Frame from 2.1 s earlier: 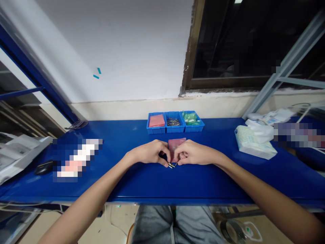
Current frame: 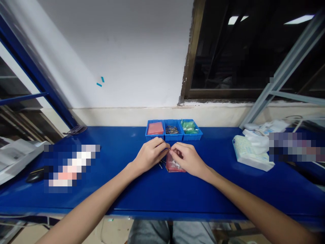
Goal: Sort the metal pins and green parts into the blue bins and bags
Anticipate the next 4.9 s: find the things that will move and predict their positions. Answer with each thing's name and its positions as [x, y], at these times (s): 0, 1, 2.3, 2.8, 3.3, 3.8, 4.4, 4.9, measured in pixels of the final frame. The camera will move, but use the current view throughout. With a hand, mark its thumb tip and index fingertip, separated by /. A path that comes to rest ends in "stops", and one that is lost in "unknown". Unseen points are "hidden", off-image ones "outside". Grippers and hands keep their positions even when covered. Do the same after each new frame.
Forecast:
small bag of green parts: [192, 167] [192, 167] [192, 167] [195, 165] [182, 152] [172, 145] [175, 145] [171, 142]
left hand: [168, 150]/[169, 149] [167, 150]/[171, 149] [166, 150]/[170, 148] [167, 153]/[169, 152] [171, 157]/[176, 145] [166, 147]/[169, 143] [168, 154]/[173, 141] [163, 146]/[169, 134]
right hand: [172, 151]/[172, 156] [171, 150]/[172, 156] [181, 148]/[181, 148] [193, 165]/[193, 158] [180, 145]/[182, 143] [170, 148]/[172, 145] [173, 146]/[175, 150] [174, 143]/[175, 139]

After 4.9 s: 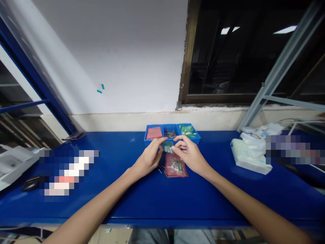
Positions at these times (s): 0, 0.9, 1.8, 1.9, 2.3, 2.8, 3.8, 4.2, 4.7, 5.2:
pink plastic bag: [176, 166] [176, 166] [176, 166] [176, 166] [176, 166] [176, 166] [176, 166] [173, 151] [168, 141] [168, 146]
small bag of green parts: [169, 146] [188, 130] stops
left hand: [162, 150]/[167, 139] [183, 135]/[186, 131] [188, 136]/[188, 134] [188, 136]/[187, 135] [186, 135]/[188, 135] [182, 134]/[183, 132] [167, 151]/[167, 152] [166, 141]/[164, 143] [156, 140]/[165, 137] [161, 146]/[166, 145]
right hand: [172, 147]/[173, 143] [194, 132]/[191, 133] [196, 136]/[193, 135] [196, 136]/[193, 136] [197, 135]/[193, 134] [197, 135]/[193, 134] [177, 151]/[177, 149] [176, 152]/[174, 152] [171, 141]/[170, 140] [174, 144]/[170, 141]

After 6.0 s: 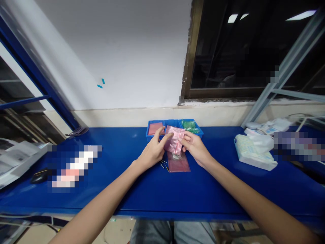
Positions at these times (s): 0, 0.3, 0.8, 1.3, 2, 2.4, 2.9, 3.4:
pink plastic bag: [174, 140] [171, 145] [170, 135] [169, 138] [170, 138] [177, 144] [162, 127] [156, 130]
left hand: [161, 146]/[174, 134] [163, 145]/[171, 137] [164, 140]/[164, 140] [167, 140]/[161, 126] [170, 142]/[168, 135] [169, 142]/[167, 142] [158, 127]/[156, 121] [152, 127]/[155, 126]
right hand: [177, 138]/[177, 137] [176, 141]/[176, 131] [182, 133]/[174, 136] [173, 141]/[175, 141] [176, 139]/[179, 134] [179, 136]/[176, 137] [165, 125]/[165, 118] [159, 127]/[159, 127]

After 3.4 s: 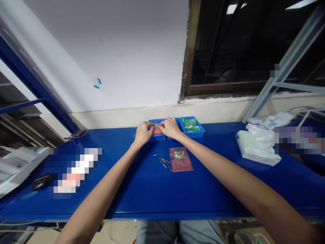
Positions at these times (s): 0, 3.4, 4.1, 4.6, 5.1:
left hand: [152, 127]/[155, 125] [146, 168]/[147, 164] [146, 167]/[147, 164] [169, 145]/[170, 141] [166, 147]/[168, 149]

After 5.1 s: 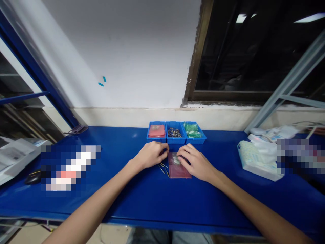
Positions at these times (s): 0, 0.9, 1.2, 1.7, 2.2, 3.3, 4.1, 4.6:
metal pin: hidden [158, 157] [165, 146] [171, 153] hidden [174, 150] [175, 149] hidden
left hand: [166, 151]/[167, 153] [153, 156]/[156, 158] [164, 148]/[164, 150] [170, 155]/[170, 153] [169, 152]/[171, 151] [172, 152]/[175, 151] stops

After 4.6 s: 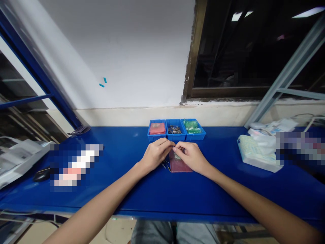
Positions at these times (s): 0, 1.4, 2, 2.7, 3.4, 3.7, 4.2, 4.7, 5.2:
metal pin: [165, 160] [165, 160] [166, 161] [170, 149] [172, 147] [172, 147] [173, 148] [173, 145] [173, 145]
left hand: [172, 147]/[175, 147] [165, 153]/[168, 153] [165, 159]/[166, 160] [169, 148]/[169, 147] [169, 148]/[170, 147] [170, 148]/[170, 148] [171, 149]/[172, 147] [173, 146]/[175, 143] [171, 147]/[175, 146]
right hand: [175, 148]/[178, 155] [176, 151]/[175, 155] [175, 152]/[175, 155] [175, 150]/[174, 153] [176, 148]/[175, 152] [175, 147]/[175, 151] [177, 147]/[176, 152] [174, 149]/[173, 151] [177, 145]/[175, 148]

